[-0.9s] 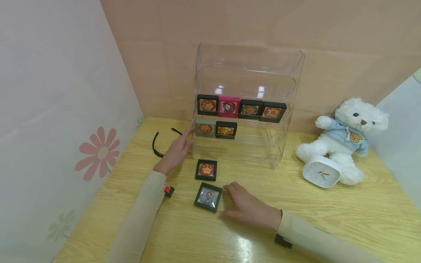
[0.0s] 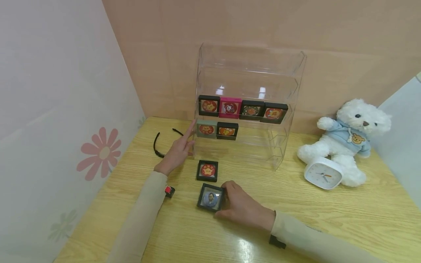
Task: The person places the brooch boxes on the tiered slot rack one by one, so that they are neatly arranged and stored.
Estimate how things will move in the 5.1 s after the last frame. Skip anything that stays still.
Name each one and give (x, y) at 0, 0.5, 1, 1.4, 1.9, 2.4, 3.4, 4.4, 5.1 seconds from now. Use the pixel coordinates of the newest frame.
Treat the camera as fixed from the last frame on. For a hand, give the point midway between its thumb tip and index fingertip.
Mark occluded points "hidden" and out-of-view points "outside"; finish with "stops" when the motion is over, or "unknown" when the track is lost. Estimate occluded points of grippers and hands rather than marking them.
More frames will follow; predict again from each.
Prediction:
black box with blue brooch: (211, 198) (214, 200) (214, 201) (220, 192) (231, 173) (244, 149) (250, 129) (248, 134) (248, 133)
right hand: (221, 205) (224, 204) (226, 199) (233, 190) (245, 173) (260, 146) (265, 126) (261, 129) (255, 142)

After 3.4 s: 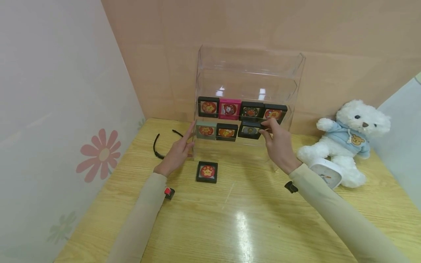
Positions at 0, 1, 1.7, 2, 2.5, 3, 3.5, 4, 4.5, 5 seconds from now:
right hand: (264, 128) (260, 131) (255, 144) (243, 168) (236, 181) (226, 177) (219, 174) (216, 174) (219, 179) (222, 177)

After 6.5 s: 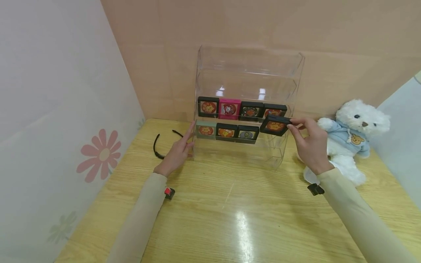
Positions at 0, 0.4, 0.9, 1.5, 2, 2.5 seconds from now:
black box with red and gold paw brooch: (275, 126) (272, 128) (270, 134) (269, 136) stops
right hand: (296, 123) (292, 125) (287, 131) stops

